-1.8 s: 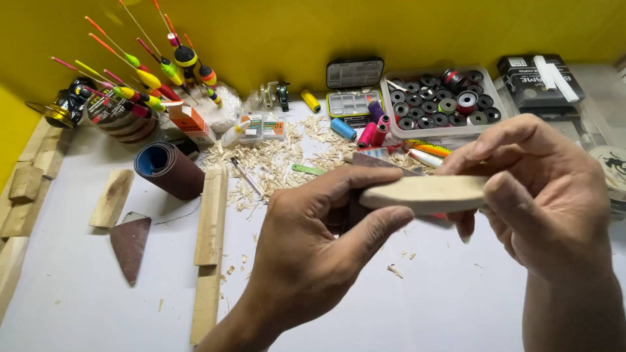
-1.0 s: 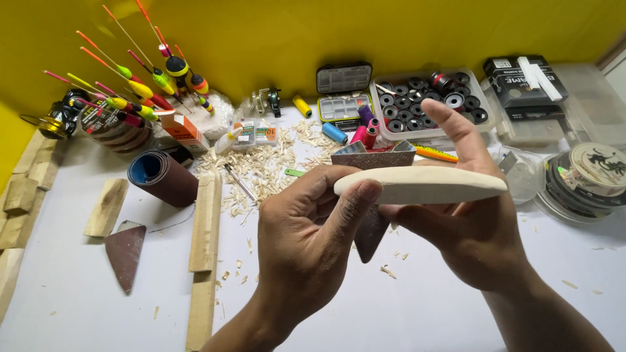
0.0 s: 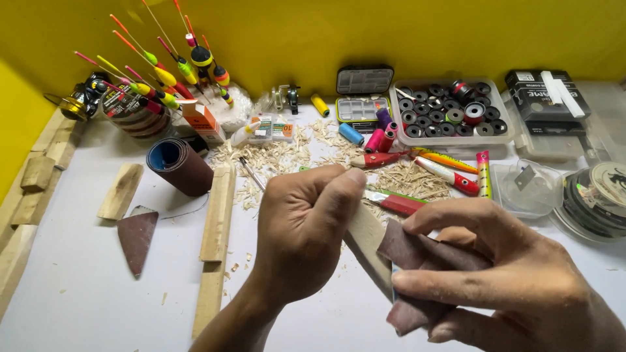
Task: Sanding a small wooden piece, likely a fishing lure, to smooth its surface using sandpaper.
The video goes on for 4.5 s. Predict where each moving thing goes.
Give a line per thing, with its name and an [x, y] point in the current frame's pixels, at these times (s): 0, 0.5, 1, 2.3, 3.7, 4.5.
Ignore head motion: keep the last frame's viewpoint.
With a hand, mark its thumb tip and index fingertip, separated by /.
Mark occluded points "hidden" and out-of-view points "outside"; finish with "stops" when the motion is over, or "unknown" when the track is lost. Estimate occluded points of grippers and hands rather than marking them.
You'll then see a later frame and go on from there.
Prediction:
carved wooden lure body: [370, 244] [382, 276] [389, 253] [385, 291] [376, 304] [384, 301]
folded brown sandpaper: [425, 269] [438, 285] [403, 287] [387, 323] [404, 300] [390, 314]
left hand: [356, 171]/[323, 221] [382, 191]/[345, 238] [397, 202]/[375, 255] [414, 248]/[380, 256] [405, 246]/[367, 264] [415, 255]/[368, 268]
right hand: [430, 322]/[400, 284] [449, 339]/[415, 319] [433, 339]/[390, 309] [407, 327]/[399, 335] [422, 301]/[428, 298] [387, 318]/[430, 327]

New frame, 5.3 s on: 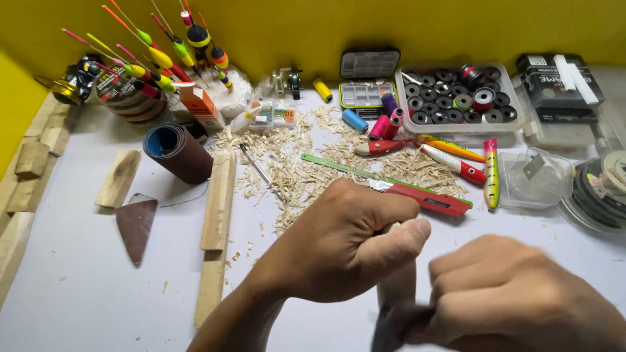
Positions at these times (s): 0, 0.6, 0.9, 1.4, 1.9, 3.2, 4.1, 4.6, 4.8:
carved wooden lure body: [397, 284] [408, 203] [417, 195] [417, 192] [414, 190] [411, 195] [397, 179] [400, 185] [401, 188]
folded brown sandpaper: [399, 326] [458, 240] [458, 231] [459, 221] [456, 218] [462, 216] [511, 129] [492, 138] [474, 159]
left hand: [423, 227]/[368, 247] [343, 151]/[331, 206] [398, 175]/[335, 206] [408, 188]/[357, 202] [371, 162]/[357, 204] [414, 229]/[405, 170] [388, 196]/[398, 152] [399, 204]/[392, 177] [402, 206]/[393, 182]
right hand: [430, 337]/[432, 341] [452, 268]/[456, 243] [484, 215]/[453, 211] [471, 208]/[447, 194] [473, 199]/[450, 198] [476, 198]/[448, 200] [505, 154]/[527, 112] [477, 162]/[501, 180] [455, 182]/[480, 200]

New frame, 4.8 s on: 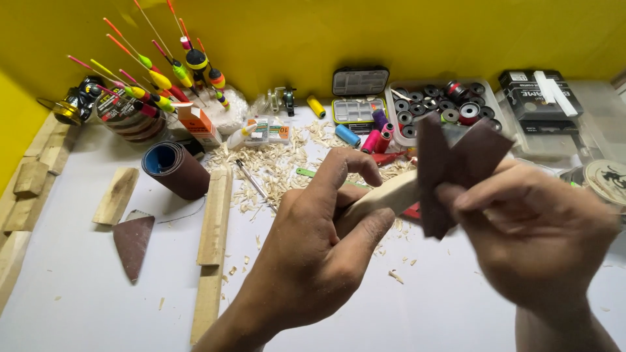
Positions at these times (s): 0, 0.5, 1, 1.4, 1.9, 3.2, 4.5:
carved wooden lure body: [384, 199] [375, 201] [377, 201] [383, 203] [390, 202] [387, 219] [400, 215]
folded brown sandpaper: [452, 171] [429, 192] [426, 194] [463, 167] [479, 174] [452, 190] [476, 164]
left hand: [386, 216]/[377, 194] [384, 215]/[371, 192] [385, 216]/[365, 197] [388, 222]/[368, 202] [392, 224]/[365, 210] [396, 237]/[376, 219] [401, 242]/[382, 228]
right hand: [436, 193]/[459, 209] [430, 217]/[453, 226] [424, 215]/[448, 227] [446, 186]/[473, 210] [466, 189]/[486, 235] [443, 202]/[446, 235] [458, 182]/[460, 215]

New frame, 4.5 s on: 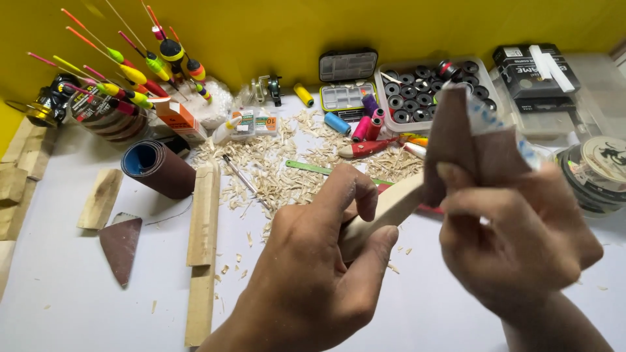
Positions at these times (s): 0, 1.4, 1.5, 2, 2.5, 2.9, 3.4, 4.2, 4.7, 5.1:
folded brown sandpaper: [468, 149] [430, 186] [456, 156] [454, 165] [447, 180] [446, 156] [452, 147] [459, 144] [450, 175] [465, 146]
left hand: [390, 236]/[369, 223] [390, 238]/[378, 221] [395, 241]/[373, 225] [392, 240]/[368, 225] [398, 246]/[379, 228] [394, 243]/[380, 226] stops
right hand: [449, 169]/[453, 204] [422, 206]/[417, 242] [441, 170]/[448, 216] [439, 180]/[442, 221] [436, 183]/[442, 242] [440, 180]/[430, 213] [440, 163]/[445, 207] [448, 155]/[451, 196] [458, 197]/[436, 230] [451, 157]/[456, 202]

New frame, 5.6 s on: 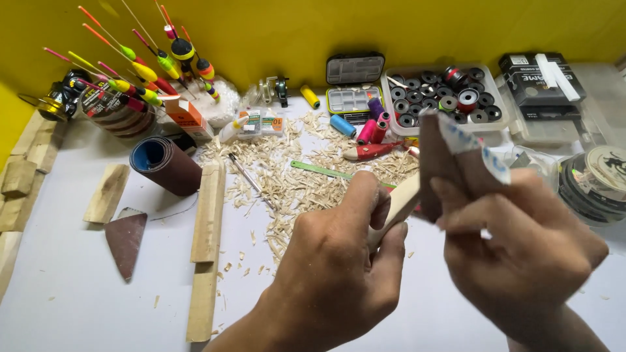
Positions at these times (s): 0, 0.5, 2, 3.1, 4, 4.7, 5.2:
carved wooden lure body: [398, 202] [384, 210] [390, 199] [377, 204] [383, 198] [371, 204] [381, 214]
folded brown sandpaper: [453, 168] [433, 189] [457, 155] [430, 181] [449, 162] [452, 142] [438, 165]
left hand: [398, 233]/[381, 222] [397, 229]/[366, 226] [395, 225]/[363, 222] [390, 221]/[356, 225] [390, 220]/[358, 220] [351, 204]/[360, 192] [349, 184]/[363, 189]
right hand: [444, 179]/[445, 222] [423, 217]/[437, 257] [442, 165]/[451, 205] [427, 192]/[440, 229] [436, 169]/[443, 210] [457, 201]/[430, 170] [420, 232]/[429, 192]

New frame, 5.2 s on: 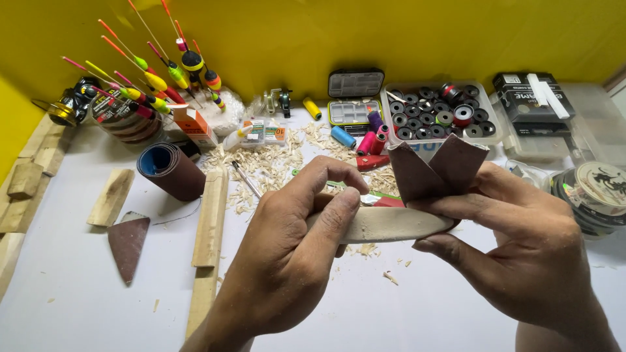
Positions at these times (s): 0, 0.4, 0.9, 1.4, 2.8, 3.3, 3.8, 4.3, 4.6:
carved wooden lure body: [381, 224] [378, 225] [377, 224] [379, 229] [381, 235] [381, 234] [384, 236] [379, 188] [383, 191]
folded brown sandpaper: [435, 180] [432, 179] [432, 178] [422, 183] [426, 191] [424, 189] [424, 191] [492, 146] [437, 158]
left hand: [353, 195]/[365, 200] [384, 256]/[365, 193] [382, 249]/[378, 217] [389, 249]/[384, 222] [389, 257]/[388, 229] [389, 252]/[389, 227] [387, 256]/[390, 230] [381, 215]/[377, 168] [388, 213]/[389, 150]
right hand: [418, 243]/[426, 205] [414, 236]/[423, 203] [413, 238]/[421, 203] [418, 237]/[411, 216] [427, 237]/[410, 226] [422, 236]/[409, 224] [426, 234]/[407, 224] [481, 182]/[507, 144] [446, 205]/[443, 138]

